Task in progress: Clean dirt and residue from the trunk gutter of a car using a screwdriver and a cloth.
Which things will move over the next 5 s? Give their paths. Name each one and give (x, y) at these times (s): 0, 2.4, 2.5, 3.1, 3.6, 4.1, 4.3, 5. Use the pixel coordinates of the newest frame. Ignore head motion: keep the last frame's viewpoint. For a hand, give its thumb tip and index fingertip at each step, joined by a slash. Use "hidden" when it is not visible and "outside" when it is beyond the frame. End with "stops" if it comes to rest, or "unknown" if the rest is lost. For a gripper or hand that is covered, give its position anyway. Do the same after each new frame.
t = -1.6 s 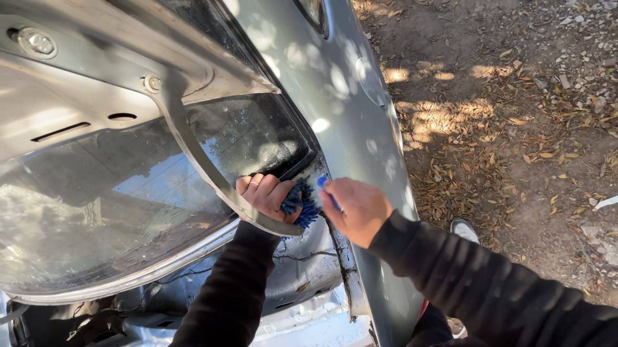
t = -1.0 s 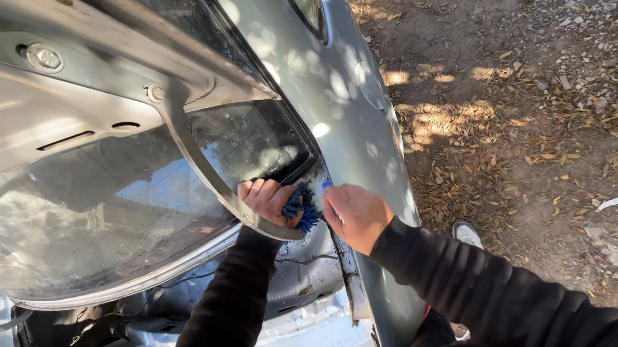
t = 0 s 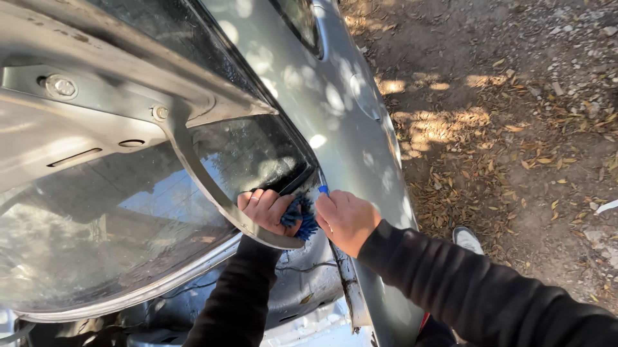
blue shaggy microfiber cloth: (300, 217) (289, 212) (290, 216) (303, 214) (316, 211) (333, 168) (339, 146) (332, 160)
blue-handled screwdriver: (323, 188) hidden hidden hidden hidden (568, 293) (569, 300) (574, 316)
left hand: (300, 217)/(291, 199) (289, 216)/(277, 207) (288, 225)/(275, 217) unknown

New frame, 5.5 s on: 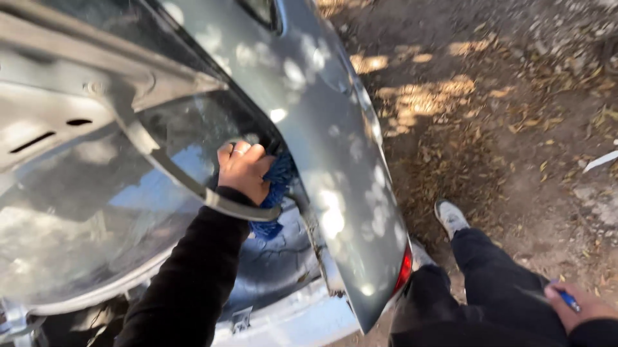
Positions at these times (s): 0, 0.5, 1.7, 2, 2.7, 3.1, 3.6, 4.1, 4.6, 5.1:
blue shaggy microfiber cloth: (277, 185) (266, 197) (257, 207) (269, 192) (212, 263) (242, 285) (260, 259) (268, 250) (268, 250) (265, 244)
blue-handled screwdriver: (564, 295) (561, 295) (563, 278) (559, 274) (570, 209) (536, 178) (474, 165) (261, 220) (272, 230) (268, 227)
left hand: (265, 188)/(270, 169) (252, 202)/(259, 185) (266, 201)/(275, 186) (255, 209)/(265, 192) (203, 278)/(206, 255) (231, 283)/(218, 267) (242, 266)/(241, 245) (247, 251)/(245, 246) (248, 246)/(245, 243) (249, 245)/(248, 238)
right hand: (548, 294)/(551, 289) (546, 294)/(547, 288) (556, 282)/(556, 281) (561, 277)/(558, 269) (577, 211)/(580, 213) (548, 177)/(537, 172) (478, 173)/(471, 164) (280, 222)/(269, 221) (291, 230)/(289, 225) (285, 230)/(284, 225)

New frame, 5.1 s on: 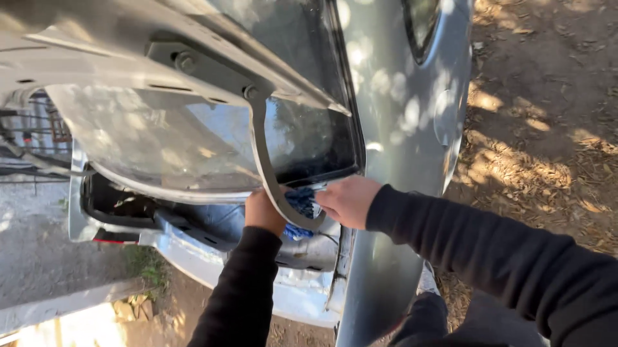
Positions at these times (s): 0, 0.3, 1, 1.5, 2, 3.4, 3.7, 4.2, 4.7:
blue shaggy microfiber cloth: (299, 205) (283, 219) (301, 213) (324, 203) (249, 213) (284, 205) (281, 204) (280, 204) (286, 205)
blue-handled screwdriver: (315, 200) (300, 195) (333, 203) (359, 193) (511, 252) (323, 202) (321, 204) (330, 202) (329, 205)
left hand: (286, 198)/(288, 191) (269, 204)/(275, 195) (285, 207)/(289, 199) (315, 204)/(322, 192) (241, 217)/(255, 200) (260, 211)/(276, 197) (258, 211)/(274, 197) (258, 212)/(274, 198) (263, 210)/(277, 197)
right hand: (327, 212)/(329, 207) (313, 217)/(312, 212) (340, 214)/(336, 211) (368, 200)/(370, 197) (517, 267)/(513, 252) (340, 216)/(327, 211) (352, 214)/(325, 199) (340, 209)/(330, 199) (333, 212)/(329, 204)

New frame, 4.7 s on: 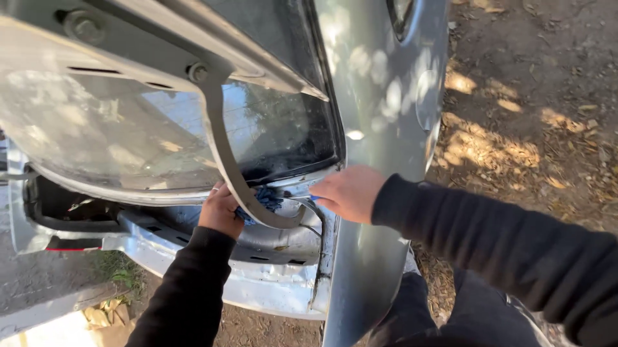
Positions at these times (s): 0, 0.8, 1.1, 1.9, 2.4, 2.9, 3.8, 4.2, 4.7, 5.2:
blue shaggy microfiber cloth: (265, 200) (276, 190) (264, 191) (225, 305) (339, 205) (335, 207) (350, 218) (351, 206) (345, 205) (356, 218)
blue-handled screwdriver: (313, 198) (383, 231) (548, 221) (609, 117) (553, 117) (551, 77) (557, 71) (559, 70) (540, 80) (357, 185)
left hand: (239, 207)/(254, 192) (260, 197)/(269, 183) (248, 201)/(264, 186) (188, 322)/(175, 321) (345, 217)/(333, 210) (339, 216)/(323, 213) (344, 222)/(338, 224) (346, 215)/(342, 213) (340, 215)/(342, 217) (351, 228)/(352, 221)
right hand: (318, 204)/(312, 196) (388, 243)/(379, 223) (540, 235)/(541, 210) (616, 129)/(611, 110) (564, 121)/(545, 108) (560, 82)/(544, 73) (565, 74)/(547, 66) (564, 75)/(545, 68) (559, 79)/(539, 73) (373, 180)/(359, 179)

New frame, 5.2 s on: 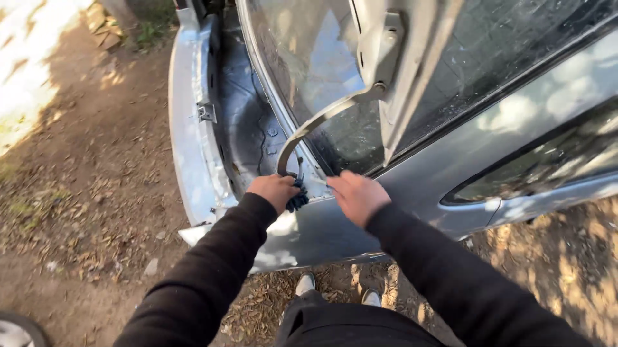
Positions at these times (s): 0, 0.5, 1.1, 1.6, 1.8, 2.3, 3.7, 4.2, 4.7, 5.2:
blue shaggy microfiber cloth: (297, 196) (294, 198) (293, 196) (295, 197) (294, 199) (294, 197) (296, 194) (307, 182) (318, 182) (314, 206)
blue-handled screwdriver: (326, 182) (319, 184) (322, 177) (327, 178) (327, 181) (324, 179) (327, 182) (389, 249) (480, 246) (477, 253)
left hand: (288, 194)/(294, 193) (283, 200)/(286, 202) (284, 198)/(289, 196) (285, 200)/(291, 195) (285, 199)/(290, 197) (285, 201)/(290, 196) (286, 200)/(295, 190) (298, 179)/(297, 181) (306, 184)/(305, 186) (307, 202)/(311, 199)
right hand: (336, 193)/(332, 182) (321, 183)/(317, 176) (323, 182)/(319, 176) (325, 182)/(321, 177) (327, 180)/(323, 176) (324, 182)/(321, 177) (325, 182)/(323, 179) (392, 255)/(385, 244) (481, 259)/(478, 245) (476, 260)/(472, 246)

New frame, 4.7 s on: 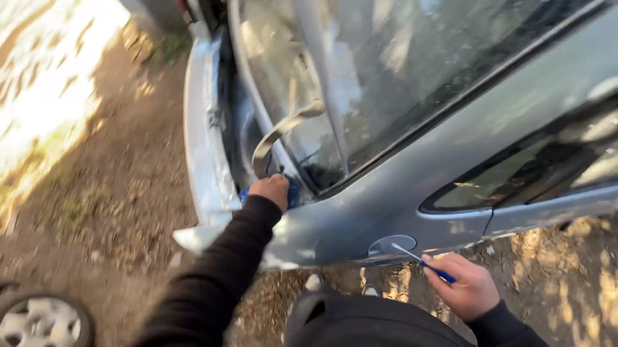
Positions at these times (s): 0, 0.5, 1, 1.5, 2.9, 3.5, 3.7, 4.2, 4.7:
blue shaggy microfiber cloth: (291, 191) (284, 214) (270, 205) (260, 203) (300, 201) (281, 203) (281, 195) (287, 183) (241, 202)
blue-handled screwdriver: (427, 264) (424, 272) (292, 204) (291, 198) (381, 304) (359, 298) (328, 292) (322, 301) (334, 310)
left hand: (278, 192)/(278, 194) (277, 210)/(282, 207) (258, 209)/(264, 206) (248, 205)/(257, 198) (286, 202)/(295, 191) (272, 201)/(274, 199) (272, 191)/(272, 192) (275, 183)/(277, 182) (230, 204)/(249, 201)
right hand: (427, 278)/(425, 263) (422, 278)/(420, 264) (297, 217)/(296, 205) (291, 204)/(293, 195) (383, 309)/(382, 298) (357, 304)/(363, 294) (326, 297)/(332, 288) (318, 308)/(325, 298) (330, 320)/(339, 310)

